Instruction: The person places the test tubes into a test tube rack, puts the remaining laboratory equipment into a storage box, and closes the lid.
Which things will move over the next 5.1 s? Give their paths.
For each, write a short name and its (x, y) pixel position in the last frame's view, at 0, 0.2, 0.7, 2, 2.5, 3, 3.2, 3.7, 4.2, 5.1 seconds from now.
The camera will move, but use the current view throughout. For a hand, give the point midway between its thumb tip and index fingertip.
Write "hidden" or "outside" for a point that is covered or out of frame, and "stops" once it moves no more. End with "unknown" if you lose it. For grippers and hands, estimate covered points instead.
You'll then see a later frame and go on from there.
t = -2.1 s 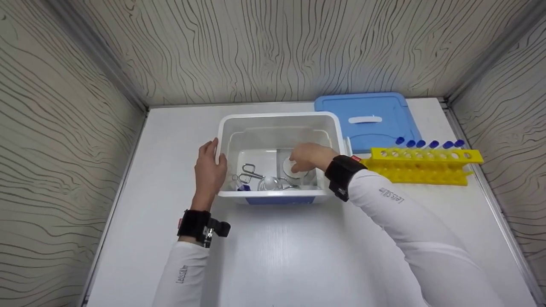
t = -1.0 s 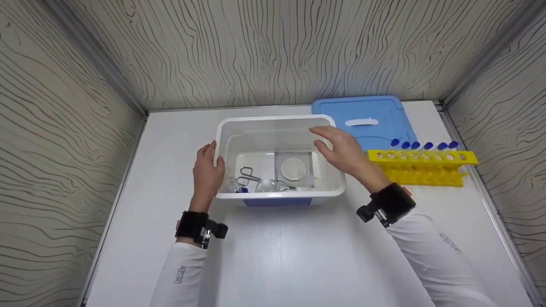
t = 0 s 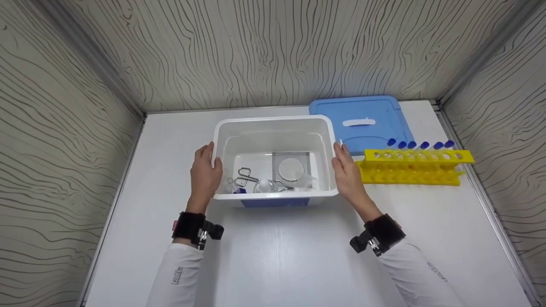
white plastic storage box: (276, 161) (274, 161) (263, 158) (224, 157) (212, 156) stops
blue lid with white handle: (360, 125) (360, 125) (360, 125) (360, 125) (360, 125) (360, 125) (360, 123) (352, 125) (327, 133) (320, 158)
left hand: (222, 157) (221, 157) (211, 157) (172, 165) (157, 168) stops
right hand: (341, 157) (339, 155) (328, 151) (287, 145) (272, 139) (329, 147) (332, 147) (325, 156) (309, 174) (332, 209)

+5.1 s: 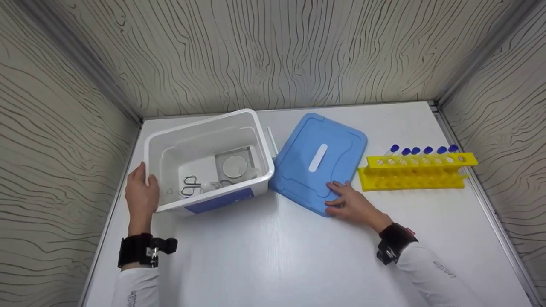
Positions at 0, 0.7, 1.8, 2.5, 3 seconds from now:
blue lid with white handle: (318, 162) (318, 166) (317, 166) (318, 152) (327, 136)
right hand: (332, 214) (331, 177) (323, 168) (325, 156) (336, 134)

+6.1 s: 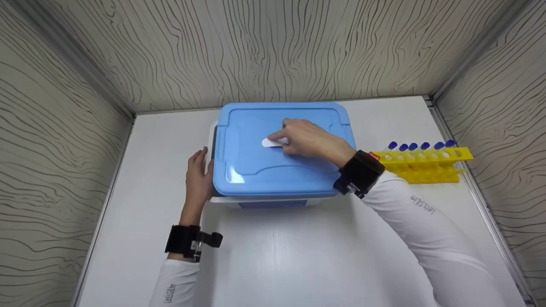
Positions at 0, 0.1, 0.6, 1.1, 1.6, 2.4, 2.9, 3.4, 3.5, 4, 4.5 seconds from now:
blue lid with white handle: (282, 148) (280, 150) (275, 154) stops
left hand: (217, 161) (215, 161) (206, 162) (204, 167) (202, 168) (206, 159) (207, 160) (206, 161) (205, 161) (203, 159) (208, 157)
right hand: (284, 152) (281, 153) (274, 158) (270, 160) (274, 150) (355, 135) (347, 145) (350, 149) (351, 149) (355, 145) (350, 143)

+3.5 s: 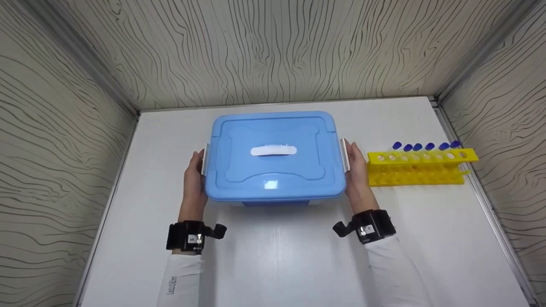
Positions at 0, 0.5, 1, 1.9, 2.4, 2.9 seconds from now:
left hand: (208, 159) (206, 157) (211, 154) (216, 165) (218, 164) unknown
right hand: (355, 148) (359, 144) (354, 143) (343, 158) (342, 158) (342, 153)

